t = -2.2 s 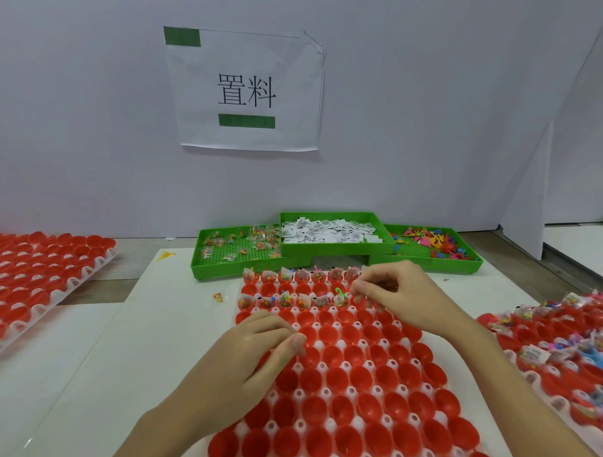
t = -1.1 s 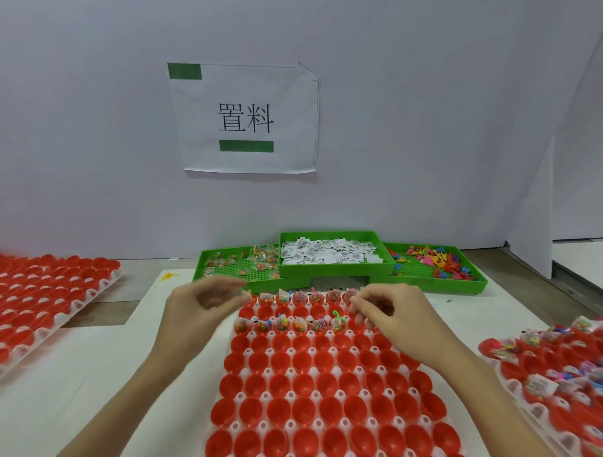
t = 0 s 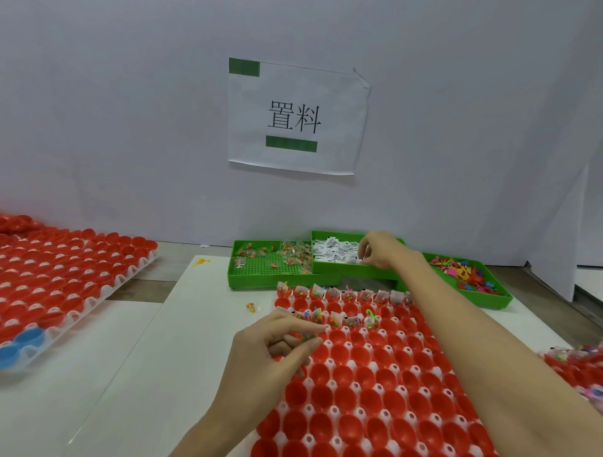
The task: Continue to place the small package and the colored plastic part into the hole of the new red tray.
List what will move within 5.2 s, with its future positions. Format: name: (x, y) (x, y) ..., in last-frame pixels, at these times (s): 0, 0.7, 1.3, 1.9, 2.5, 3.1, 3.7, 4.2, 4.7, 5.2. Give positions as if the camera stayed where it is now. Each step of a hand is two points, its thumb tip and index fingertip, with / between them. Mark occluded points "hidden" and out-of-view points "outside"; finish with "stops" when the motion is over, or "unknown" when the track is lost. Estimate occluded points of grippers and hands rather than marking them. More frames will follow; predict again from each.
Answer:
small clear candy packet: (306, 337) (307, 341) (307, 344) (301, 335) (335, 348) (338, 349) (340, 353) (330, 344) (333, 347) (329, 344)
folded white paper slip: hidden hidden (373, 254) (374, 250) (343, 335) (344, 335) (351, 343) (330, 334) (321, 342) (317, 337)
left hand: (321, 340)/(326, 331) (316, 343)/(326, 332) (317, 346)/(329, 335) (311, 339)/(321, 327) (340, 353)/(339, 336) (340, 359)/(342, 339) (341, 354)/(339, 334) (343, 351)/(326, 320) (333, 354)/(329, 342) (329, 350)/(323, 338)
right hand: (362, 262)/(362, 262) (370, 260)/(367, 250) (372, 253)/(376, 254) (373, 251)/(370, 249) (346, 329)/(342, 323) (347, 327)/(339, 322) (348, 327)/(352, 339) (340, 337)/(335, 349) (445, 265)/(437, 260) (430, 272)/(429, 270)

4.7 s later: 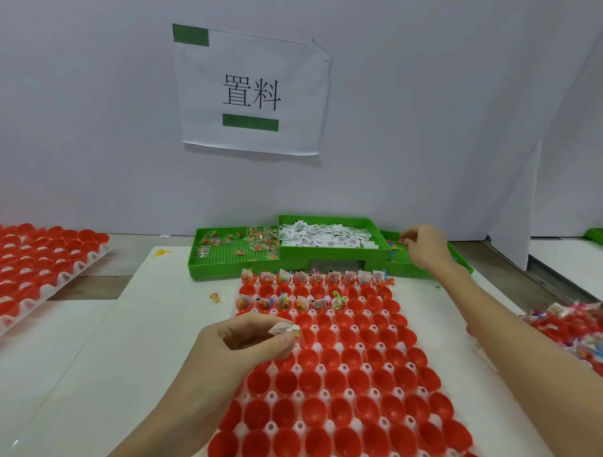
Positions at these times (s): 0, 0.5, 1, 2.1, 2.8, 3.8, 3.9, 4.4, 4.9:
small clear candy packet: (293, 333) (288, 330) (291, 333) (303, 338) (370, 281) (353, 302) stops
folded white paper slip: (281, 328) (276, 324) (279, 326) (302, 338) (370, 277) (352, 300) hidden hidden hidden
small yellow plastic part: hidden hidden (399, 239) (307, 332) (372, 282) hidden hidden hidden hidden
left hand: (292, 339)/(290, 327) (287, 335)/(283, 324) (292, 338)/(286, 325) (309, 353)/(304, 334) (371, 325)/(366, 309) (377, 362)/(372, 315) (377, 363)/(372, 315) (375, 362)/(370, 316) (372, 361)/(368, 318)
right hand: (411, 242)/(403, 239) (397, 251)/(396, 249) (399, 240)/(400, 239) (312, 336)/(304, 325) (374, 280)/(372, 274) (350, 304)/(354, 299) (353, 301)/(352, 298) (357, 305)/(356, 302) (356, 300)/(355, 303)

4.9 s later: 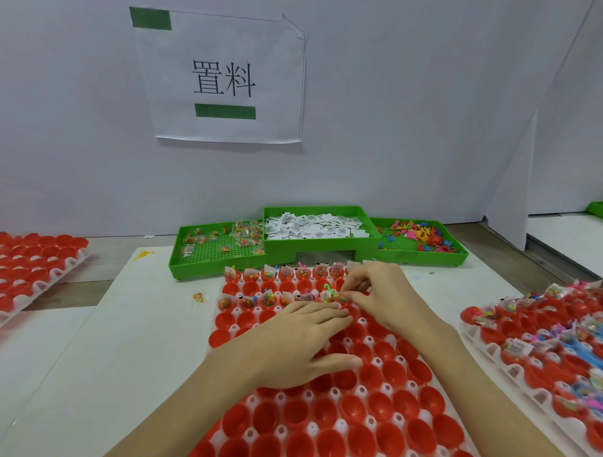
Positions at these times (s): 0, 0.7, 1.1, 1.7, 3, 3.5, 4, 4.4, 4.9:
small clear candy packet: hidden hidden hidden hidden (211, 308) (217, 309) (228, 311) (253, 333) (258, 347)
folded white paper slip: hidden hidden hidden hidden hidden (335, 224) (301, 238) (266, 334) (255, 341)
left hand: (358, 357)/(355, 310) (358, 359)/(355, 312) (346, 320)/(353, 299) (227, 252)/(230, 249) (205, 307)/(213, 295) (210, 308)/(217, 294) (227, 317)/(224, 291) (253, 341)/(248, 299) (256, 358)/(257, 334)
right hand: (343, 292)/(342, 296) (334, 290)/(337, 295) (350, 262)/(347, 273) (383, 275)/(372, 293) (324, 237)/(330, 234) (327, 223)/(336, 227) (308, 239)/(303, 236) (270, 326)/(264, 331) (320, 276)/(309, 279)

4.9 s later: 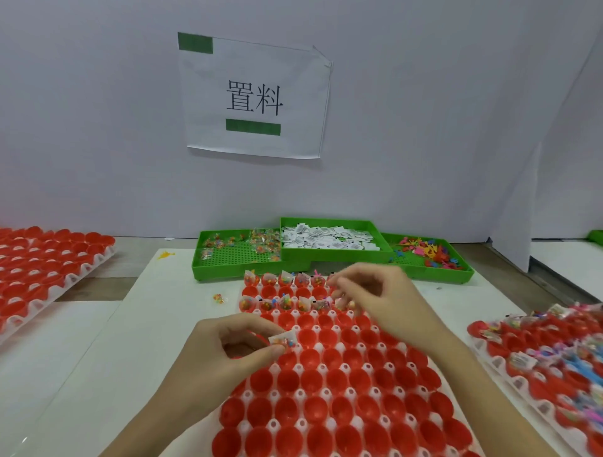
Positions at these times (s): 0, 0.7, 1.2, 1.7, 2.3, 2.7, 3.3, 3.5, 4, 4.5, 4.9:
small clear candy packet: (285, 342) (278, 333) (280, 335) (292, 347) (293, 345) (360, 296) (371, 304) stops
folded white paper slip: (284, 337) (273, 331) (274, 333) (291, 343) (340, 308) (367, 288) (375, 297) (372, 303) (376, 302) stops
small blue plastic part: hidden hidden (395, 242) (329, 291) (295, 342) (367, 287) hidden hidden hidden hidden hidden
left hand: (285, 352)/(284, 330) (277, 341)/(278, 327) (279, 342)/(280, 327) (288, 352)/(294, 320) (290, 359)/(290, 308) (348, 326)/(351, 304) (400, 364)/(388, 319) (398, 367)/(387, 319) (398, 369)/(387, 319) (298, 243)/(300, 248) (265, 253)/(264, 247)
right hand: (341, 282)/(330, 284) (392, 260)/(388, 256) (398, 243)/(396, 242) (331, 291)/(328, 284) (297, 351)/(294, 337) (361, 291)/(362, 288) (377, 302)/(370, 293) (373, 305)/(366, 299) (374, 300)/(373, 298) (380, 276)/(376, 278) (373, 279)/(366, 286)

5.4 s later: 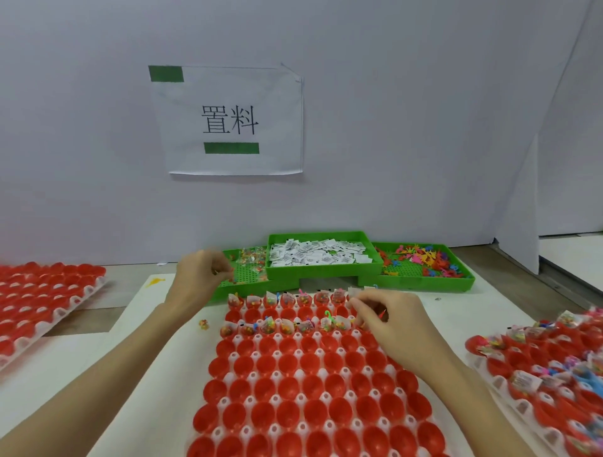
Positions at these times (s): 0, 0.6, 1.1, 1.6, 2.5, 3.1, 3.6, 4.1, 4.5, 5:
small clear candy packet: (231, 277) (234, 330) (225, 328) (224, 331) (265, 366) (249, 353) (250, 353) (253, 359) (262, 367) (276, 363)
folded white paper slip: hidden hidden hidden (319, 247) (261, 353) (247, 358) (247, 357) (251, 362) (260, 366) (276, 360)
small yellow plastic part: hidden hidden hidden hidden hidden hidden hidden (378, 255) (276, 342) (282, 356)
left hand: (230, 275)/(228, 272) (237, 337)/(235, 326) (225, 330)/(232, 322) (233, 334)/(229, 305) (264, 367)/(260, 357) (251, 355)/(252, 347) (252, 354)/(253, 345) (257, 358)/(256, 350) (263, 369)/(262, 355) (274, 368)/(273, 356)
right hand: (352, 299)/(351, 317) (338, 273)/(326, 269) (315, 264)/(325, 261) (315, 248)/(323, 251) (268, 356)/(265, 351) (388, 261)/(381, 258) (395, 268)/(391, 268) (376, 263)/(375, 257) (277, 352)/(274, 346) (280, 365)/(280, 359)

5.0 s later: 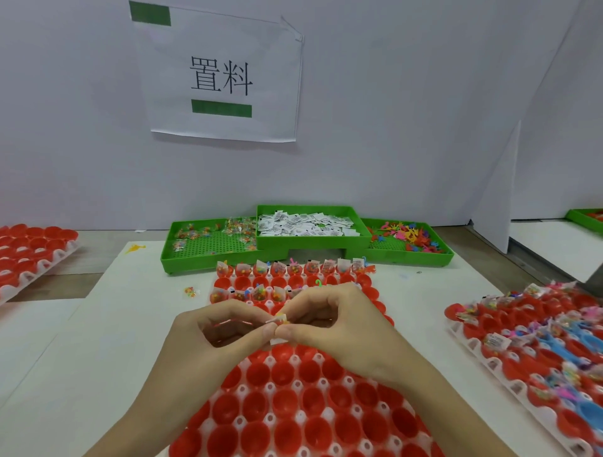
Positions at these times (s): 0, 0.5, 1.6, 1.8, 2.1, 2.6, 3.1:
small clear candy packet: (277, 323) (375, 281) (368, 289) stops
folded white paper slip: (277, 320) (374, 279) (367, 285) stops
small yellow plastic part: (282, 318) (375, 276) hidden hidden hidden hidden hidden
left hand: (275, 328)/(273, 317) (402, 362)/(388, 302) (397, 346)/(377, 309) (398, 347)/(377, 309) (398, 347)/(378, 310) (397, 349)/(377, 310) (354, 284)/(349, 276)
right hand: (280, 326)/(279, 320) (373, 283)/(377, 280) (366, 293)/(367, 282) (370, 287)/(372, 283) (372, 293)/(373, 291) (362, 291)/(371, 289) (369, 275)/(368, 274)

